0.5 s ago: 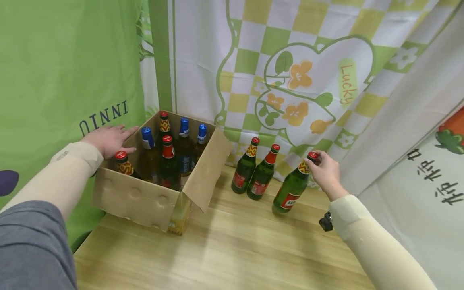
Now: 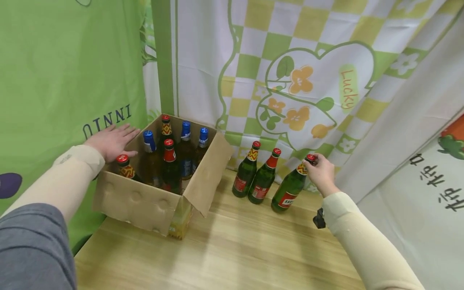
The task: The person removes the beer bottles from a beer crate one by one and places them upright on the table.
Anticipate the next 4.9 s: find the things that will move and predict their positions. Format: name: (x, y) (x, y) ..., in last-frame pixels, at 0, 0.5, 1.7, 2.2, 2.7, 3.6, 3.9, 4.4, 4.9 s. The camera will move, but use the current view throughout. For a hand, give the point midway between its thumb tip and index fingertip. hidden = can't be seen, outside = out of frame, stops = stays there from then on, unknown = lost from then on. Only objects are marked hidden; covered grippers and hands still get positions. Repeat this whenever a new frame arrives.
green beer bottle with yellow patterned neck label: (290, 188) (286, 188) (282, 184) stops
clear golden beer bottle with blue cap: (201, 149) (201, 149) (201, 149) (201, 149) (201, 149) (190, 152) (188, 151) (172, 149) (192, 125)
right hand: (309, 159) (303, 160) (296, 155) (265, 125) (215, 122) (204, 136) (202, 134) (209, 110) (253, 81)

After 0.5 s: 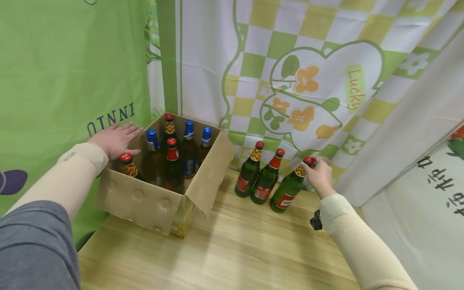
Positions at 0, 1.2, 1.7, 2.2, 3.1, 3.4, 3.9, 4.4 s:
clear golden beer bottle with blue cap: (204, 148) (204, 148) (204, 148) (204, 148) (193, 152) (192, 151) (177, 148) (194, 125)
right hand: (307, 160) (300, 156) (269, 124) (218, 121) (207, 136) (205, 133) (212, 109) (258, 81)

